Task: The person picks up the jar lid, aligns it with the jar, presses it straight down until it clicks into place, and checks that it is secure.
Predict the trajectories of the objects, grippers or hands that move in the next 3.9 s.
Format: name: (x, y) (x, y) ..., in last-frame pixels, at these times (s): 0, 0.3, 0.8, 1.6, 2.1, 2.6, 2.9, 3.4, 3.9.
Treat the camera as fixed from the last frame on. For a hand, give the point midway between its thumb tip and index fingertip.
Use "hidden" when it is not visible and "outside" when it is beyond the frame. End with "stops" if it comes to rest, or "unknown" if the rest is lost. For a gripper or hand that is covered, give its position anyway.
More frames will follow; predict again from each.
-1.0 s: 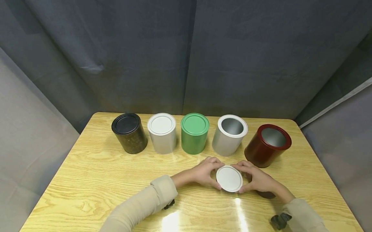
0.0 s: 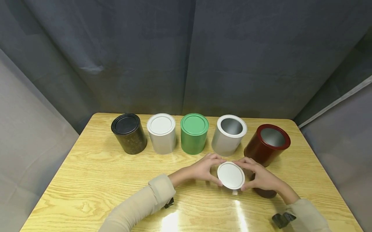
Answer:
white round jar lid: (231, 175) (232, 174) (233, 171) (235, 162) (236, 155) (237, 148) (237, 144) (238, 136) (238, 130)
left hand: (229, 171) (229, 169) (230, 167) (230, 159) (230, 152) (230, 146) (230, 142) (232, 135) (233, 129)
right hand: (240, 174) (241, 172) (242, 170) (245, 162) (246, 155) (247, 148) (248, 144) (249, 137) (248, 131)

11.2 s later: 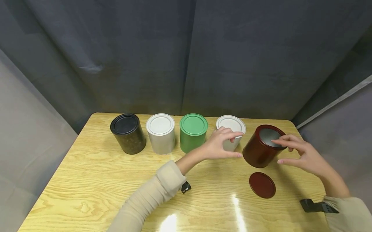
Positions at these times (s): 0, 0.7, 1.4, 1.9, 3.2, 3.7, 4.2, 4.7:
left hand: (246, 145) (253, 161) (256, 171) (255, 174) (256, 176) (257, 179) stops
right hand: (279, 151) (281, 167) (279, 172) (276, 177) (271, 182) stops

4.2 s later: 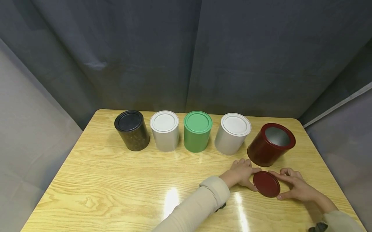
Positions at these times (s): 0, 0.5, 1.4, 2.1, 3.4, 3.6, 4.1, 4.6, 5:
dark red round jar lid: (267, 184) (266, 183) (267, 183) (267, 181) (274, 179) (276, 178) (279, 176) (284, 172) (286, 167)
left hand: (263, 179) (263, 179) (263, 178) (264, 176) (270, 173) (271, 173) (273, 170) (276, 166) (277, 162)
right hand: (275, 182) (274, 182) (275, 182) (278, 180) (284, 176) (285, 175) (288, 173) (293, 170) (295, 166)

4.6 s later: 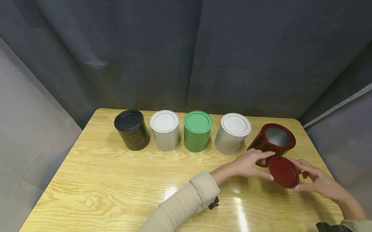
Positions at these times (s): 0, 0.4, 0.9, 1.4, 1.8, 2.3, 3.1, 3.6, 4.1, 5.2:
dark red round jar lid: (284, 172) (286, 168) (287, 161) (289, 152) (289, 147) (287, 139) (283, 130) (281, 133) (279, 135) (278, 136)
left hand: (276, 166) (277, 162) (278, 157) (280, 149) (281, 143) (280, 136) (278, 128) (275, 130) (274, 131) (274, 133)
right hand: (293, 170) (295, 166) (296, 160) (298, 152) (299, 147) (297, 139) (293, 131) (289, 133) stops

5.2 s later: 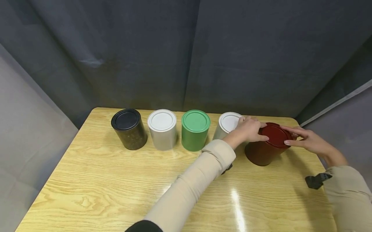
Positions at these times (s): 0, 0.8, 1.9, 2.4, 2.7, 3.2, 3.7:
left hand: (272, 132) (273, 132) (273, 133) (273, 133) (272, 133) (272, 132) (269, 142)
right hand: (285, 133) (285, 134) (287, 133) (287, 133) (286, 133) (287, 134) (290, 143)

